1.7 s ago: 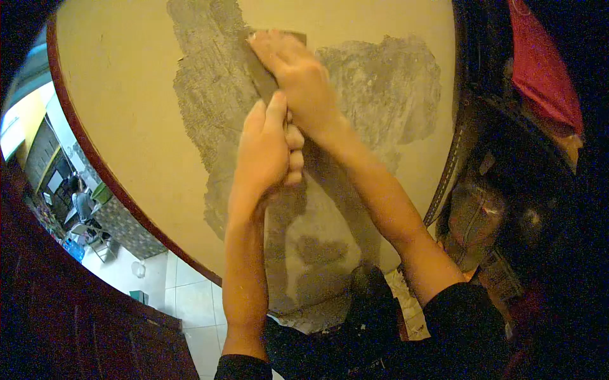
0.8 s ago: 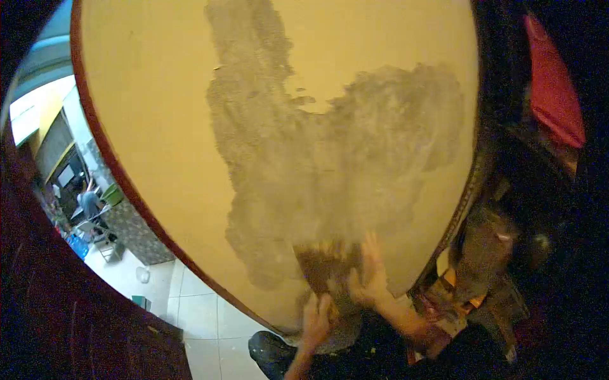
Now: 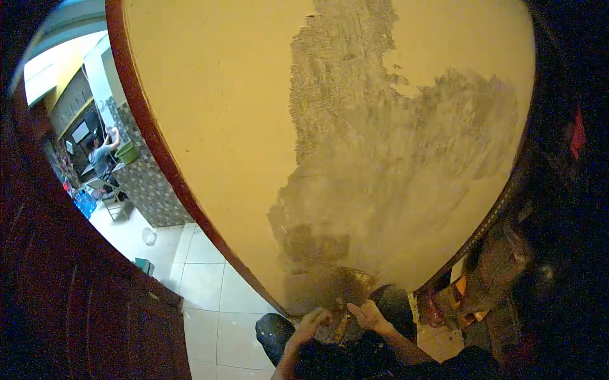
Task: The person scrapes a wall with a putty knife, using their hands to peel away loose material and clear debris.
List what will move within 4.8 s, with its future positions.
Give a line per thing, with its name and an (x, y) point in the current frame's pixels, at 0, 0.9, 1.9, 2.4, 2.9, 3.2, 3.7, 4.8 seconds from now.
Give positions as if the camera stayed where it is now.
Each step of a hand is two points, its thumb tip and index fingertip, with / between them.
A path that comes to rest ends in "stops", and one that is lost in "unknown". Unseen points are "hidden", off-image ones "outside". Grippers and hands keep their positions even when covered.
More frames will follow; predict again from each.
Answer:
putty knife with wooden handle: (348, 302) (348, 308) (346, 289) (365, 206) (347, 194) (355, 191) (364, 187) (353, 284)
left hand: (326, 316)/(327, 316) (338, 302)/(330, 306) (328, 286)/(324, 281) (349, 241)/(329, 212) (358, 219)/(327, 179) (366, 216)/(336, 176) (367, 222)/(337, 178) (319, 279)/(320, 289)
right hand: (348, 309)/(343, 307) (347, 328)/(347, 326) (363, 308)/(374, 311) (390, 243)/(392, 237) (382, 223)/(385, 221) (391, 217)/(394, 216) (406, 211)/(407, 206) (371, 313)/(371, 307)

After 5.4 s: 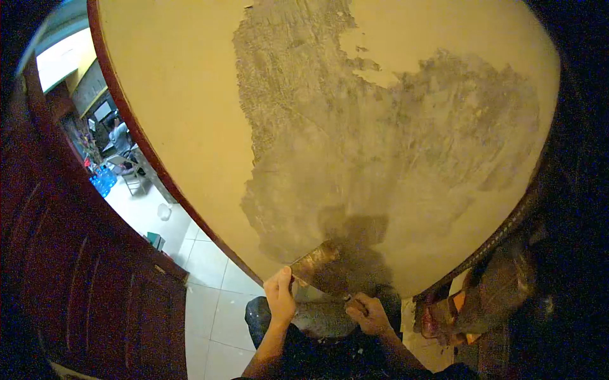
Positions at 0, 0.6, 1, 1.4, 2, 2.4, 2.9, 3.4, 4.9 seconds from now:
putty knife with wooden handle: (333, 280) (344, 275) (342, 277) (334, 281) (328, 284) (332, 279) (351, 250) (307, 187) (296, 173)
left hand: (284, 267)/(294, 281) (324, 274)/(316, 280) (325, 283)/(325, 286) (326, 292)/(328, 294) (320, 296)/(324, 300) (324, 293)/(327, 299) (332, 285)/(309, 252) (332, 221)/(285, 167) (326, 204)/(280, 148)
right hand: (346, 308)/(355, 309) (358, 300)/(367, 305) (357, 302)/(367, 307) (344, 310)/(354, 310) (338, 313)/(350, 314) (342, 313)/(349, 307) (364, 286)/(371, 278) (331, 231)/(340, 222) (323, 220)/(333, 211)

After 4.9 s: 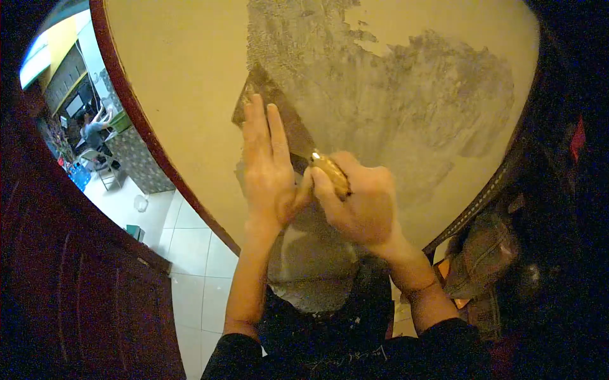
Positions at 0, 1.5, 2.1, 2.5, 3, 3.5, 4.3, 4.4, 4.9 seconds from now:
putty knife with wooden handle: (293, 132) (317, 141) (314, 141) (304, 133) (313, 131) (322, 133) (313, 134) (300, 131) (313, 131)
left hand: (318, 164)/(278, 109) (317, 171)/(300, 111) (308, 167)/(292, 107) (308, 161)/(293, 101) (309, 156)/(303, 94) (311, 158)/(306, 94) (302, 154)/(294, 93) (299, 152)/(287, 92) unknown
right hand: (322, 173)/(330, 166) (334, 185)/(343, 182) (329, 185)/(334, 179) (325, 177)/(335, 176) (333, 177)/(344, 175) (335, 172)/(346, 176) (328, 176)/(342, 180) (322, 172)/(336, 177) (323, 168)/(337, 174)

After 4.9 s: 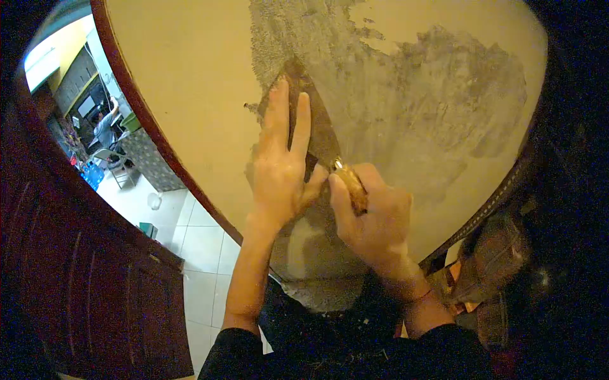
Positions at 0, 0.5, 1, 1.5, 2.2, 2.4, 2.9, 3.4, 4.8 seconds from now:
putty knife with wooden handle: (319, 138) (322, 139) (319, 131) (313, 130) (301, 127) (308, 135) (307, 141) (310, 136) (278, 133)
right hand: (329, 176)/(343, 182) (334, 179)/(348, 182) (333, 173)/(351, 179) (329, 170)/(346, 178) (320, 166)/(334, 168) (320, 174)/(337, 179) (318, 180)/(336, 188) (317, 174)/(338, 183) (292, 173)/(313, 182)

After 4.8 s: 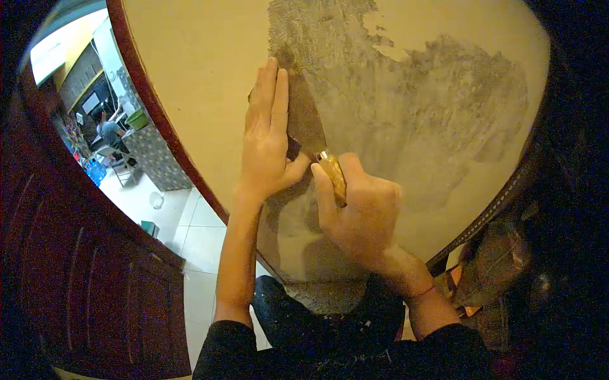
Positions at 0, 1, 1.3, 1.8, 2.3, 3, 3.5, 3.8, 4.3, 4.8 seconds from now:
putty knife with wooden handle: (304, 128) (322, 125) (311, 123) (344, 115) (339, 120) (326, 121) (328, 135) (323, 128) (318, 119) (331, 123)
left hand: (305, 143)/(284, 72) (316, 140)/(297, 64) (309, 131)/(289, 57) (329, 133)/(319, 57) (330, 137)/(318, 60) (321, 140)/(306, 66) (320, 147)/(304, 73) (317, 139)/(300, 66) (313, 136)/(296, 60) (323, 138)/(306, 60)
right hand: (319, 169)/(338, 179) (331, 159)/(351, 169) (325, 163)/(344, 170) (356, 156)/(375, 164) (354, 160)/(372, 168) (341, 162)/(359, 164) (338, 172)/(354, 175) (333, 167)/(351, 172) (334, 163)/(351, 167) (340, 164)/(357, 173)

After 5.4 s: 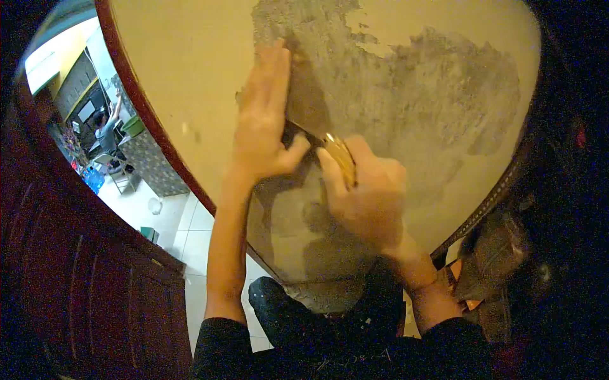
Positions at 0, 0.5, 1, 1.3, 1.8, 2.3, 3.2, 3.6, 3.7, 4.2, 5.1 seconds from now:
putty knife with wooden handle: (310, 113) (310, 114) (307, 106) (327, 115) (318, 117) (326, 111) (307, 89) (300, 103) (297, 104) (311, 118) (312, 117)
left hand: (306, 129)/(287, 52) (303, 125)/(286, 46) (299, 121)/(285, 44) (313, 142)/(301, 73) (317, 146)/(295, 81) (316, 142)/(298, 72) (317, 122)/(287, 49) (313, 138)/(278, 68) (309, 134)/(271, 64) (320, 147)/(281, 77) (322, 144)/(283, 74)
right hand: (326, 153)/(344, 158) (322, 154)/(343, 162) (324, 149)/(341, 153) (343, 156)/(357, 159) (331, 156)/(345, 160) (336, 154)/(352, 158) (324, 132)/(342, 139) (314, 145)/(332, 149) (313, 147)/(331, 150) (318, 156)/(335, 159) (323, 158)/(338, 158)

